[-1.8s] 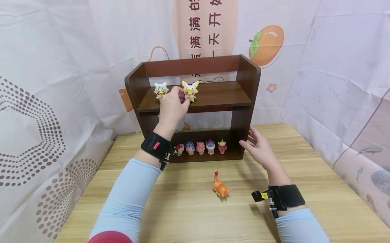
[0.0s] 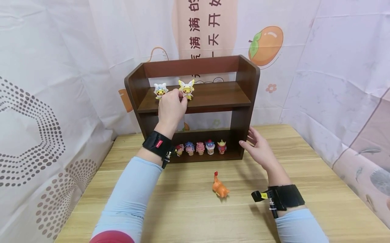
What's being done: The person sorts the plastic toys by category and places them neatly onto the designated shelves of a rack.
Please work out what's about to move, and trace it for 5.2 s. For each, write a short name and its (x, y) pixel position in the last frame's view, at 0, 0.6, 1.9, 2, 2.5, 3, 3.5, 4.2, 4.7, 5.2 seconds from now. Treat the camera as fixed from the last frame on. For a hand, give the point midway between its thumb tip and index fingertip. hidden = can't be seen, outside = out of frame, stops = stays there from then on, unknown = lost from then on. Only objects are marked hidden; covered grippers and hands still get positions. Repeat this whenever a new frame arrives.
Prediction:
left hand: (187, 96) (185, 96) (201, 135) (204, 141) (216, 166) (223, 186) (223, 192) stops

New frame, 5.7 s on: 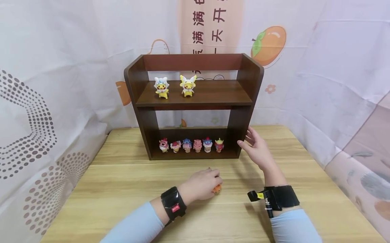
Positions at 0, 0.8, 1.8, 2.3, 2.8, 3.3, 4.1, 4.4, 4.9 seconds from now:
orange-hooded Pikachu figure: (217, 188) (217, 188) (216, 184) (215, 179) (214, 178) (212, 171) (210, 154) (209, 146) (205, 135)
left hand: (221, 191) (220, 191) (220, 187) (219, 183) (219, 182) (219, 174) (219, 156) (216, 147) (213, 137)

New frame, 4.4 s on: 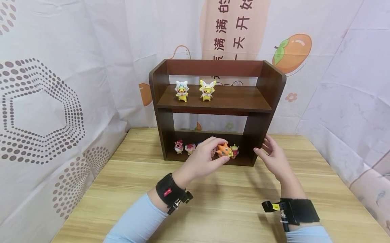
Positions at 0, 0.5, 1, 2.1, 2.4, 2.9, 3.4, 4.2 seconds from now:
orange-hooded Pikachu figure: (225, 151) (223, 140) (225, 125) (227, 100) (228, 94) (230, 92) (232, 93) (234, 95)
left hand: (232, 152) (229, 142) (232, 128) (234, 100) (234, 93) (235, 90) (239, 91) (243, 96)

